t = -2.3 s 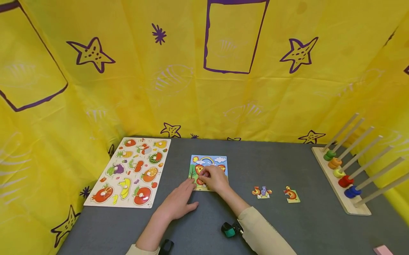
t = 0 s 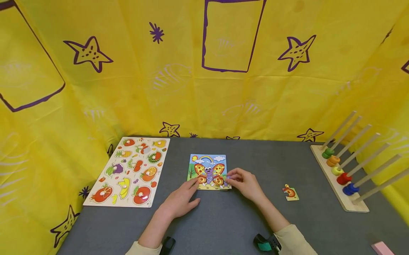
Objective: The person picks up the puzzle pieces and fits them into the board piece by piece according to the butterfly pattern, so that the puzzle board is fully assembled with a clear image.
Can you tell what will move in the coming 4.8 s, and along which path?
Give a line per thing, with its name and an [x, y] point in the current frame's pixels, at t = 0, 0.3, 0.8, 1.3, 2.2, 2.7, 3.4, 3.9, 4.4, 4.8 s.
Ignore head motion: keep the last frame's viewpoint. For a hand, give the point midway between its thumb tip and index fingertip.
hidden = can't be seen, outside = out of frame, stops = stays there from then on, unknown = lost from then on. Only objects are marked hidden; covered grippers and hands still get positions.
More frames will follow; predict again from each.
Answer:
puzzle piece with purple butterfly body: [222, 182] [208, 180] stops
puzzle corner piece with orange wing: [291, 193] [291, 193] [291, 193] [291, 193] [291, 193] [291, 193] [291, 193] [290, 192] [292, 192] [259, 188]
left hand: [196, 193] [196, 192] [198, 191] [198, 192] [198, 192] [201, 190] [205, 192] stops
right hand: [225, 181] [212, 178] [206, 179] [207, 179] [206, 179] [208, 182] [230, 183] [283, 188] [290, 192] [260, 185]

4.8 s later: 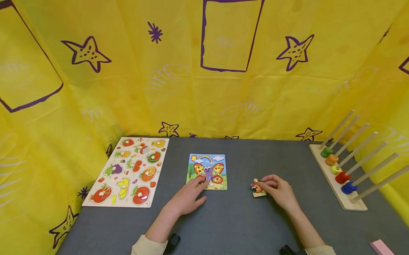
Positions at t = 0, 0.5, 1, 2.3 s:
puzzle corner piece with orange wing: [258, 188] [222, 179] [218, 181] [218, 181]
right hand: [259, 184] [225, 177] [220, 178] [219, 178]

